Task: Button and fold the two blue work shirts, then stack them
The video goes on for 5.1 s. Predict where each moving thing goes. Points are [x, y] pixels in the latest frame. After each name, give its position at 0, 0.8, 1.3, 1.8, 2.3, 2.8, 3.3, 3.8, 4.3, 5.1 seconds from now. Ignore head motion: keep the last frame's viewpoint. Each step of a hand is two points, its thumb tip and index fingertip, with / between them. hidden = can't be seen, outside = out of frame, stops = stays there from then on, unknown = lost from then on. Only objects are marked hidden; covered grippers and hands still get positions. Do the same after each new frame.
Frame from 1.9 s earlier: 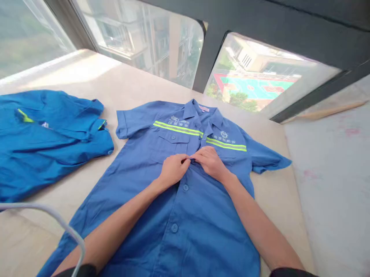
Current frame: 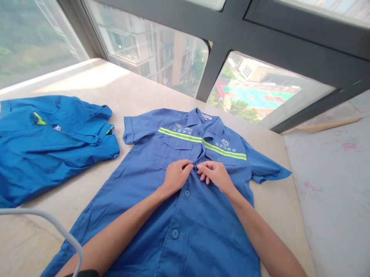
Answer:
left hand: [191, 164]/[195, 168] [193, 162]/[194, 167] [192, 162]/[192, 166] [194, 160]/[193, 166] [193, 158]/[192, 165] [193, 161]/[192, 166] [194, 160]/[194, 167] [193, 158]/[192, 163] [192, 162]/[193, 157] [190, 171]/[193, 158]
right hand: [197, 166]/[197, 171] [194, 167]/[197, 170] [194, 166]/[197, 169] [194, 167]/[196, 171] [194, 165]/[195, 169] [196, 166]/[196, 172] [196, 167]/[195, 171] [196, 166]/[196, 170] [199, 163]/[199, 167] [208, 178]/[207, 164]

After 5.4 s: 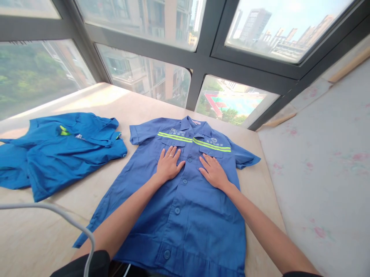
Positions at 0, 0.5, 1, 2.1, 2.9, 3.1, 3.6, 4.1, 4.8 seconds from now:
blue short-sleeved work shirt with reflective stripe: [183, 189] [181, 189] [182, 190] [182, 190] [181, 199] [181, 202] [179, 217] [181, 216] [184, 203]
left hand: [184, 161]/[181, 150] [185, 160]/[180, 149] [184, 160]/[180, 149] [183, 164]/[178, 152] [180, 177]/[177, 163] [180, 177]/[177, 162] [179, 191]/[175, 174] [189, 168]/[190, 166] [184, 164]/[187, 163]
right hand: [200, 169]/[199, 158] [200, 168]/[199, 158] [202, 167]/[203, 156] [202, 169]/[201, 158] [201, 182]/[202, 169] [201, 182]/[202, 168] [202, 197]/[203, 181] [200, 175]/[196, 164] [198, 168]/[187, 162]

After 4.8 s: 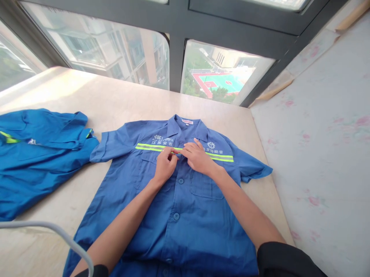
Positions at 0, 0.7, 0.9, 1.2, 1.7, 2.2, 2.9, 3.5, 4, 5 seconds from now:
left hand: [174, 155]/[178, 153] [185, 155]/[183, 156] [184, 154]/[184, 156] [184, 152]/[183, 153] [185, 150]/[184, 152] [185, 151]/[184, 152] [185, 151]/[185, 152] [186, 151]/[185, 152] [185, 153]/[185, 153] [180, 157]/[185, 153]
right hand: [190, 157]/[177, 153] [190, 156]/[189, 158] [190, 155]/[189, 157] [189, 154]/[187, 156] [188, 155]/[187, 156] [190, 153]/[186, 154] [189, 156]/[185, 156] [188, 155]/[183, 152] stops

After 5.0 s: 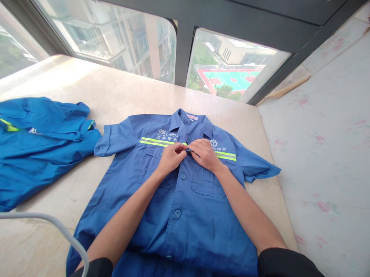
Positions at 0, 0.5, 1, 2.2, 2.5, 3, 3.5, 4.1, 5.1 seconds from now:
right hand: [191, 151]/[187, 149] [191, 152]/[186, 150] [190, 152]/[187, 150] [191, 151]/[187, 151] [192, 151]/[186, 150] [191, 151]/[186, 150] [190, 152]/[187, 150] [190, 151]/[188, 150] [189, 152]/[186, 140]

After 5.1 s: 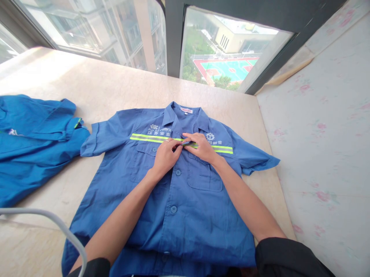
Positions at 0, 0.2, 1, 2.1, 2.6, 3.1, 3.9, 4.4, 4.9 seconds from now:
right hand: [185, 147]/[181, 135] [185, 146]/[180, 135] [186, 145]/[180, 139] [183, 149]/[182, 147] [183, 147]/[187, 152] [182, 148]/[187, 154] [181, 151]/[183, 155] [182, 152]/[183, 155] [185, 146]/[181, 142]

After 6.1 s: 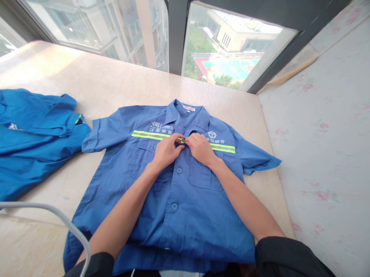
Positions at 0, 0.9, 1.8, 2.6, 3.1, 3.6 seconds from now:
left hand: [183, 147]/[184, 139] [180, 142]/[181, 137] [179, 142]/[181, 138] [178, 140]/[181, 138] [181, 141]/[185, 132] [183, 138]/[182, 127]
right hand: [186, 141]/[185, 144] [185, 146]/[182, 144] [184, 144]/[185, 144] [185, 143]/[184, 146] [186, 142]/[185, 146] [201, 142]/[201, 132]

